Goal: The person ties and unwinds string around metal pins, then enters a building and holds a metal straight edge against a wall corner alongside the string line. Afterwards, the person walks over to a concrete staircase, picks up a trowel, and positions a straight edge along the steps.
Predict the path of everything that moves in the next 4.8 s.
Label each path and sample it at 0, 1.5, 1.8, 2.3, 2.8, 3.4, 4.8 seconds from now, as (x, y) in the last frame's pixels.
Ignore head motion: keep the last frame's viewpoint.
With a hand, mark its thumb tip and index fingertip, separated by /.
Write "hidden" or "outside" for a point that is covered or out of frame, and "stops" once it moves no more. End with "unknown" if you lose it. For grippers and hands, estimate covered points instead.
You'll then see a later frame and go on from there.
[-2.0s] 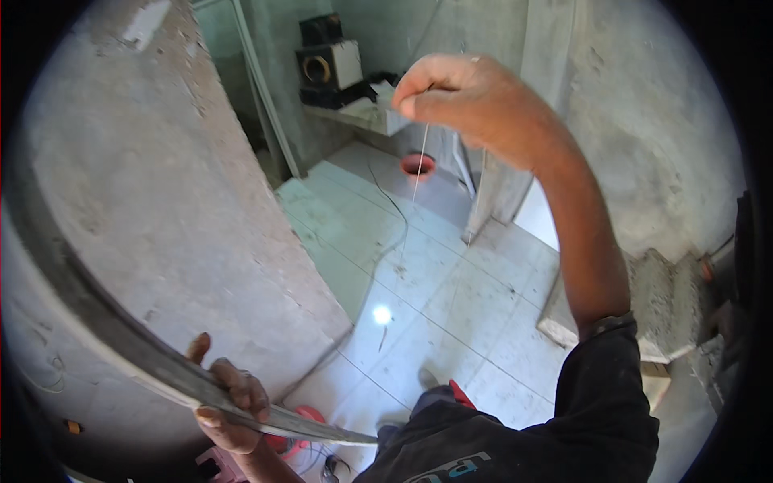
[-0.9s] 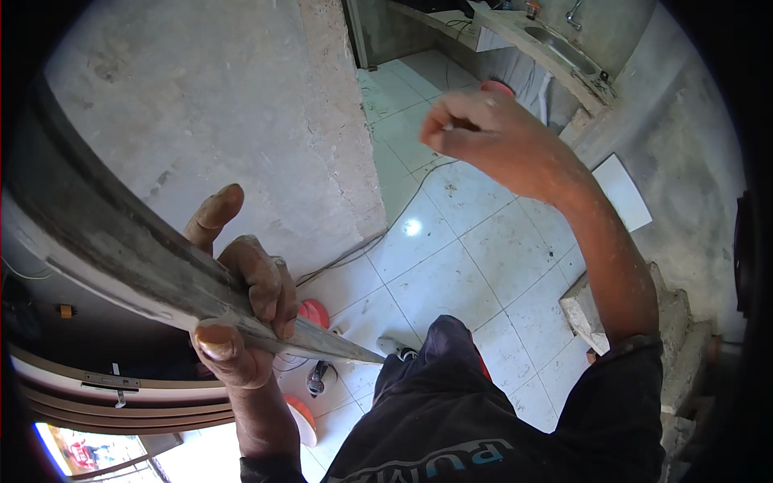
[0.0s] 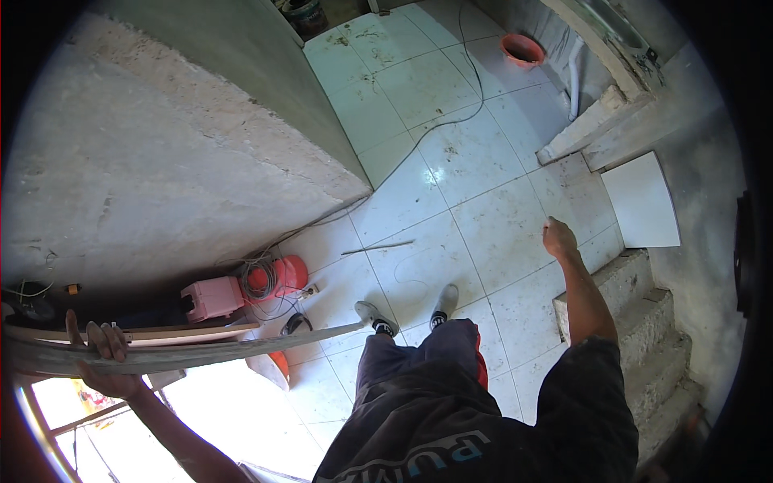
left hand: (77, 356)/(73, 304) outside outside unknown
right hand: (546, 227)/(546, 226) (526, 422)/(520, 424) (539, 443)/(533, 444) (525, 464)/(518, 463) (547, 470)/(546, 467) outside (490, 411)/(487, 406)

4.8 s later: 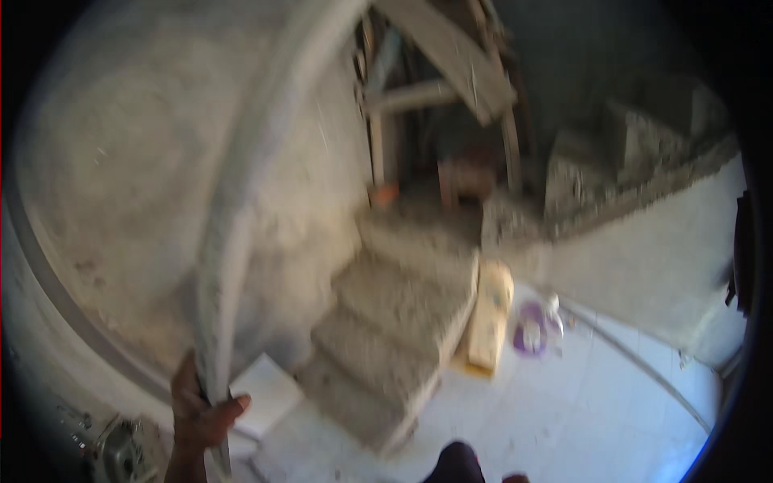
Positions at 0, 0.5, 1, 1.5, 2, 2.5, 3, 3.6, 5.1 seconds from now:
long metal straight edge: (220, 284) (227, 121) (261, 35) (267, 23) outside outside outside outside outside
left hand: (236, 407)/(218, 366) (231, 259)/(221, 239) (256, 93)/(248, 92) (278, 42)/(276, 38) (304, 49)/(298, 52) (308, 49)/(302, 49) (315, 38)/(309, 41) (315, 32)/(308, 39) (306, 41)/(299, 40)
right hand: (503, 478)/(501, 478) (461, 286)/(464, 291) (421, 111)/(427, 117) (473, 13)/(477, 13) outside outside outside outside outside

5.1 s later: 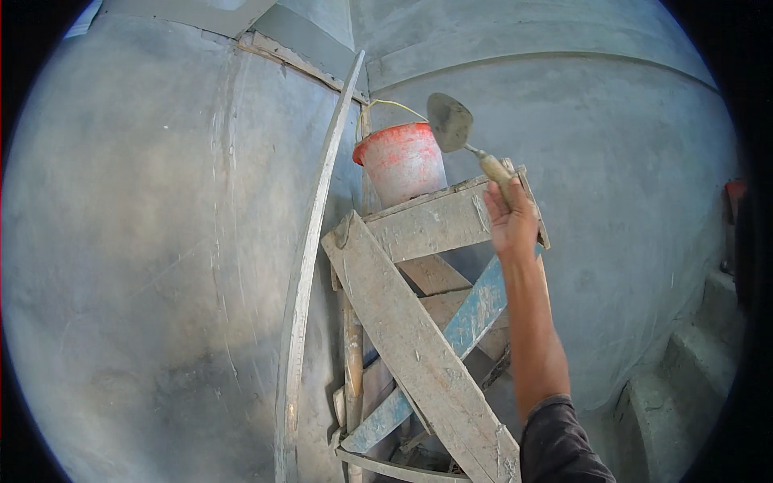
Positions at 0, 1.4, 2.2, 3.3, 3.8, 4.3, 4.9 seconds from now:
long metal straight edge: (297, 308) outside outside hidden hidden hidden hidden
trowel with wooden handle: (473, 150) (393, 347) hidden hidden hidden hidden hidden
right hand: (513, 179)/(507, 176) (385, 363)/(386, 339) (204, 415)/(187, 424) outside outside unknown

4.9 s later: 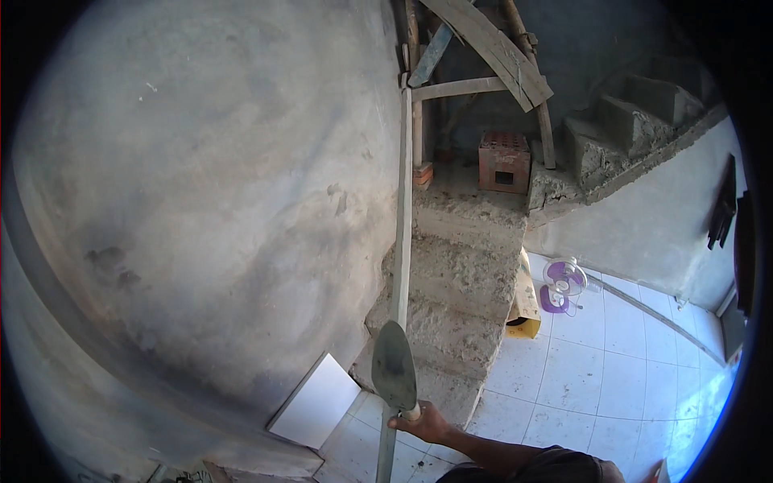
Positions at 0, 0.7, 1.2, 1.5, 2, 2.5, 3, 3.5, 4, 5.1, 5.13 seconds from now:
long metal straight edge: (400, 302) (402, 328) (413, 336) (423, 333) (458, 304) (472, 302) (472, 304) (469, 301) (468, 308) (465, 299) (467, 299)
trowel with wooden handle: (402, 392) (419, 314) (432, 321) (443, 325) (485, 332) (512, 219) (516, 187) (511, 184) (511, 210) (503, 194) (502, 195)
left hand: outside (373, 479)/(374, 474) (364, 476)/(369, 470) (363, 430)/(372, 425) (452, 323)/(453, 341) (469, 330)/(476, 356) (468, 328)/(475, 352) (469, 325)/(473, 347) (463, 330)/(470, 354) (467, 321)/(468, 342) (468, 322)/(468, 344)
right hand: (389, 419)/(394, 409) (402, 343)/(409, 333) (412, 352)/(420, 335) (421, 359)/(430, 340) (479, 352)/(480, 344) (538, 215)/(540, 217) (538, 198)/(535, 194) (523, 200)/(525, 198) (525, 224)/(528, 220) (532, 198)/(532, 190) (532, 201)/(532, 192)

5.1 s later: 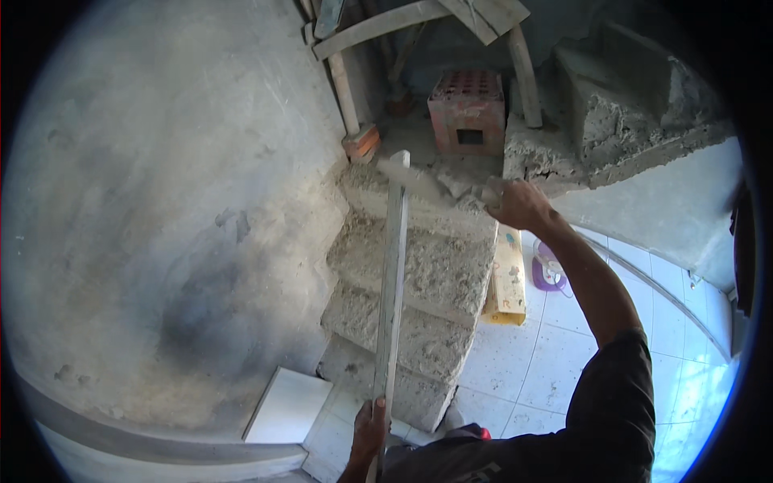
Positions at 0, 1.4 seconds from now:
long metal straight edge: (386, 356) (377, 371)
trowel with wooden handle: (444, 193) (414, 422)
left hand: (378, 396)/(384, 412) (363, 382)/(383, 397)
right hand: (495, 203)/(498, 184) (434, 433)/(441, 416)

